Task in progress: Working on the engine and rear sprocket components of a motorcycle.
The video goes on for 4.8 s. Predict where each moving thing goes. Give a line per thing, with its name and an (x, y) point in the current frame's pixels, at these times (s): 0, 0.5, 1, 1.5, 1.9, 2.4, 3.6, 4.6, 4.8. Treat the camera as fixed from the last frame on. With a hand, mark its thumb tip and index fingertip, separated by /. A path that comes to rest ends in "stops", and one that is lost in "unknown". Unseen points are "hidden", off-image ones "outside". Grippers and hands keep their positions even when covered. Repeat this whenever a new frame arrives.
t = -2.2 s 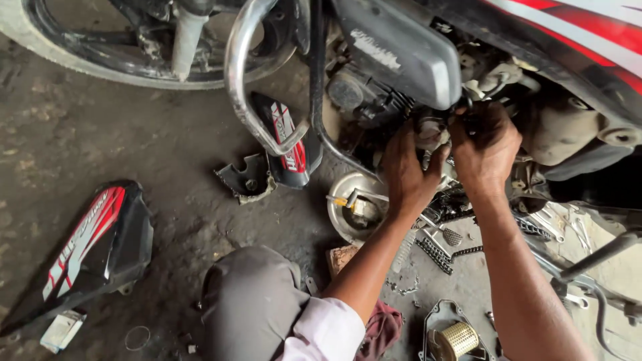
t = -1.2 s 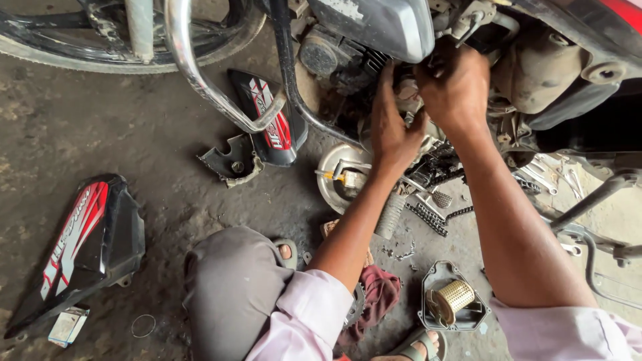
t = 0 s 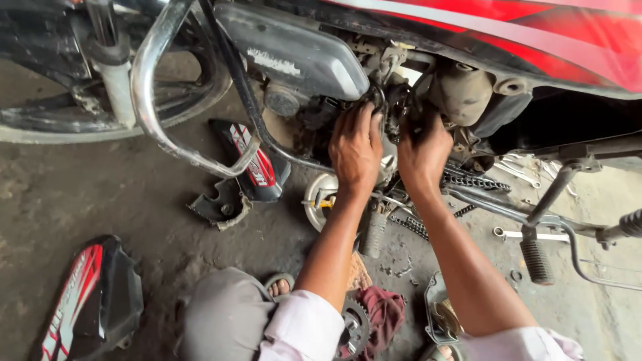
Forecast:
left hand: (378, 115)/(370, 101) (379, 109)/(373, 101) (383, 106)/(375, 102) (369, 110)/(366, 108) (376, 110)/(368, 99) (394, 145)/(384, 148) (403, 63)/(414, 87) (382, 167)/(373, 122) (387, 196)/(381, 152)
right hand: (407, 124)/(418, 113) (407, 104)/(414, 108) (395, 96)/(401, 105) (388, 83)/(388, 81) (398, 88)/(397, 81) (405, 97)/(409, 92) (404, 97)/(409, 94) (402, 74)/(410, 66) (405, 73)/(416, 68)

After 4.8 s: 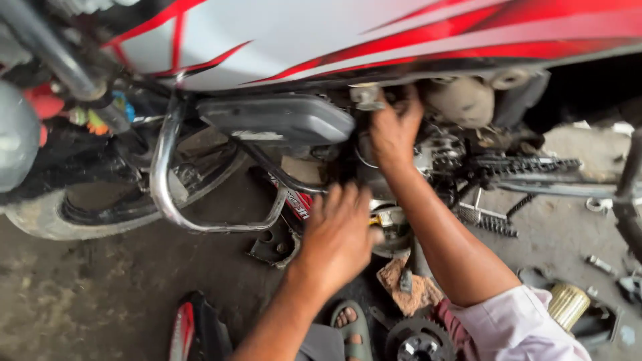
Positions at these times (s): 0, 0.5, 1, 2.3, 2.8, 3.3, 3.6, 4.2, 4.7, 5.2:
left hand: (378, 232)/(362, 186) (373, 313)/(376, 271) (362, 308)/(357, 271) (360, 285)/(358, 234) (361, 289)/(360, 238) (364, 294)/(365, 240) (365, 293)/(366, 239) (366, 297)/(367, 243) stops
right hand: (376, 87)/(391, 74) (381, 89)/(393, 71) (363, 84)/(364, 83) (335, 106)/(341, 91) (331, 110)/(338, 80) (336, 94)/(336, 78) (338, 95)/(335, 80) (326, 81)/(332, 75) (329, 84)/(339, 75) (330, 89)/(340, 72)

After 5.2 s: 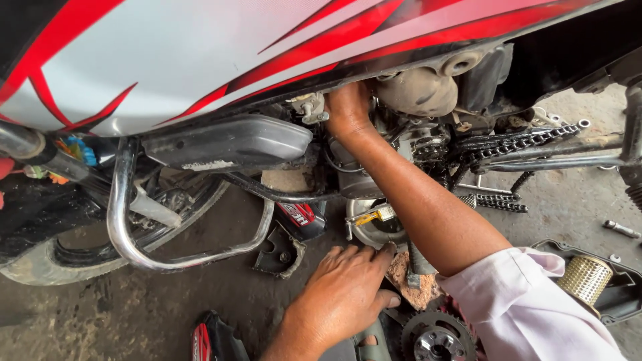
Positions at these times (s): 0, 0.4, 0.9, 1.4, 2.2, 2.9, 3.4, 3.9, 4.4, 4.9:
left hand: (396, 302)/(386, 244) (397, 299)/(386, 244) (400, 307)/(392, 248) (399, 315)/(393, 252) (402, 315)/(396, 255) (404, 319)/(399, 262) (392, 300)/(383, 241) (361, 209)/(331, 161) (330, 133)/(276, 73) (335, 124)/(298, 90)
right hand: (319, 86)/(326, 67) (320, 84)/(324, 71) (319, 88)/(307, 65) (299, 83)/(300, 63) (291, 86)/(296, 60) (290, 78)/(294, 53) (301, 92)/(303, 61) (297, 91)/(293, 63) (315, 71)/(312, 46) (300, 79)/(299, 54)

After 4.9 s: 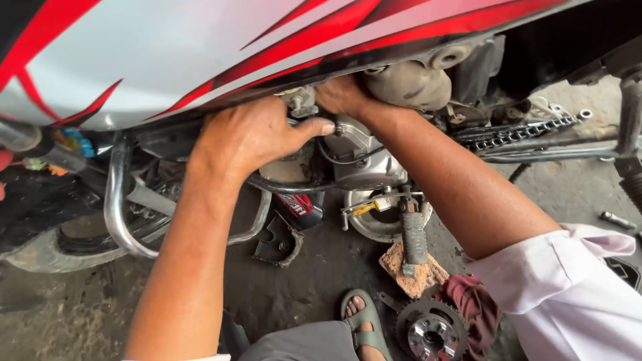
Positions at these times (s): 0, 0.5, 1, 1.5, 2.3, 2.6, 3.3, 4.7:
left hand: (330, 134)/(291, 98) (326, 127)/(288, 121) (330, 134)/(291, 125) (325, 130)/(280, 130) (319, 127)/(284, 108) (321, 133)/(282, 118) (325, 115)/(293, 99) (368, 205)/(346, 193)
right hand: (297, 81)/(296, 56) (296, 84)/(301, 67) (303, 72)/(319, 62) (307, 58)/(317, 46) (352, 102)/(353, 85) (330, 76)/(328, 56) (316, 66)/(308, 48) (458, 330)/(456, 313)

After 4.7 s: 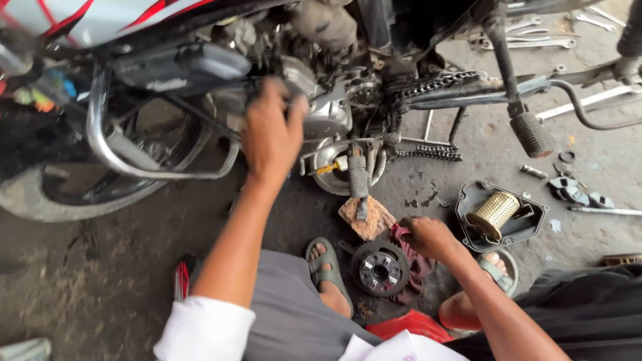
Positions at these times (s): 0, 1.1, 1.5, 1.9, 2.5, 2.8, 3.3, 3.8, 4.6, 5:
left hand: (299, 96)/(281, 87) (303, 80)/(306, 78) (297, 82)/(299, 81) (297, 84)/(299, 82) (297, 79)/(300, 80) (298, 78)/(300, 75) (300, 78)/(298, 82) stops
right hand: (404, 236)/(403, 225) (392, 234)/(392, 227) (385, 235)/(383, 221) (385, 237)/(383, 218) (344, 148)/(346, 133) (331, 126)/(324, 91) (335, 135)/(323, 92) (320, 113)/(317, 78) (324, 126)/(318, 66) (328, 119)/(317, 73)

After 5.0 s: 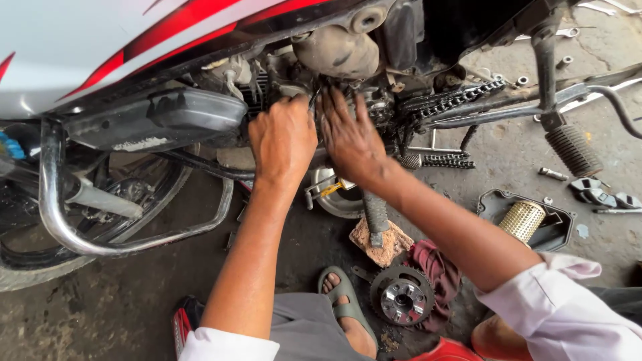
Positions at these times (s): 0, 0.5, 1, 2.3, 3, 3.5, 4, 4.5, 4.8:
small metal wrench: (313, 98) hidden hidden (352, 106) (336, 118) (362, 105) (374, 99) stops
left hand: (307, 111)/(303, 112) (308, 109)/(305, 110) (316, 104)/(320, 108) (331, 119)/(332, 118) (325, 130)/(322, 123) (339, 113)/(345, 97) (359, 106)/(361, 95) (359, 102)/(361, 93) (358, 98)/(359, 90)
right hand: (335, 150)/(320, 100) (329, 163)/(319, 94) (348, 228)/(346, 194) (372, 206)/(371, 193) (344, 116)/(338, 113) (366, 100)/(365, 103) (365, 102)/(359, 106) (381, 133)/(390, 96) (378, 128)/(390, 91)

